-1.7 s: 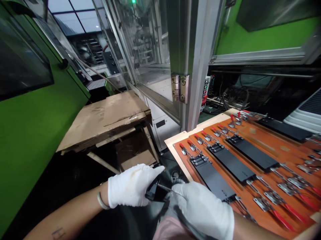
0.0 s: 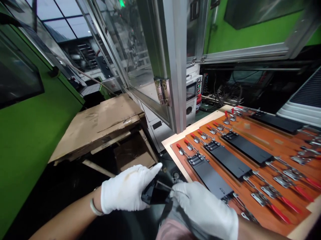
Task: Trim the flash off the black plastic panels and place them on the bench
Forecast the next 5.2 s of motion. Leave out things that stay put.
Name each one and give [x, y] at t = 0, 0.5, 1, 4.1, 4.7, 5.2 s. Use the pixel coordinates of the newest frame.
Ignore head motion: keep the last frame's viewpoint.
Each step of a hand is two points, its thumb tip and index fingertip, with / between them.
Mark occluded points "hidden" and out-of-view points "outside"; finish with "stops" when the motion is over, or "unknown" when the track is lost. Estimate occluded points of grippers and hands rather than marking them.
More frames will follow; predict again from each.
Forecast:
black plastic panel: [155, 192] [157, 194] [160, 190] [135, 163] [136, 160] [140, 159]
thin metal trimming tool: [166, 187] [168, 181] [169, 179] hidden [161, 176] [163, 174]
left hand: [148, 198]/[161, 164] [148, 204]/[162, 165] [151, 198]/[165, 162] [152, 182]/[154, 169] [157, 183]/[159, 169] [158, 180]/[159, 167]
right hand: [177, 191]/[179, 207] [175, 185]/[173, 197] [176, 185]/[173, 197] unknown

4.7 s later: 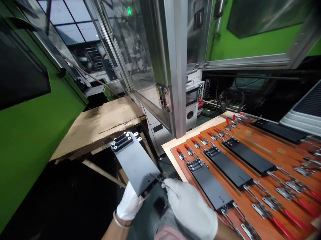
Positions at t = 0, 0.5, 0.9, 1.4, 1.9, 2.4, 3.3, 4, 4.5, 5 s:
black plastic panel: [135, 163] [139, 162] [138, 162] [138, 163] [137, 163] [137, 162] [155, 172] [158, 174] [162, 174] [161, 173]
thin metal trimming tool: [160, 180] [162, 178] [159, 182] [166, 175] [162, 178] [157, 182] [172, 188] [173, 194] [175, 195] [174, 185]
left hand: [155, 188]/[157, 173] [156, 184]/[158, 172] [155, 183]/[157, 172] [153, 181]/[155, 168] [153, 182]/[155, 171] [152, 180]/[155, 175] [154, 187]/[149, 195] [156, 190]/[150, 198] [160, 190]/[152, 197] [160, 188]/[151, 195]
right hand: [170, 185]/[164, 192] [174, 184]/[170, 194] [169, 185]/[164, 193] [173, 178]/[166, 182] unknown

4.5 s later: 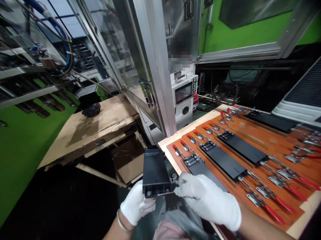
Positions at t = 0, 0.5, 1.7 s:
black plastic panel: [156, 173] [155, 172] [150, 175]
thin metal trimming tool: [170, 193] [168, 183] [149, 187]
right hand: [186, 190]/[178, 197] [187, 188]/[175, 191] [163, 188]/[155, 192]

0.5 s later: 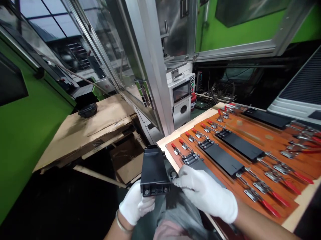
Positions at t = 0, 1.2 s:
thin metal trimming tool: [168, 183] [148, 188]
right hand: [186, 187]/[175, 192] [163, 188]/[154, 193]

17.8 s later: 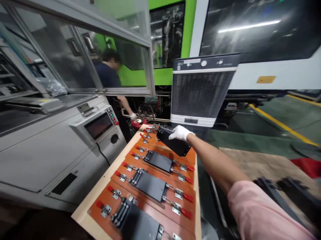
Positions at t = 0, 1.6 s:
black plastic panel: [173, 141] [162, 144]
right hand: [169, 137]/[174, 136] [161, 140]/[163, 140]

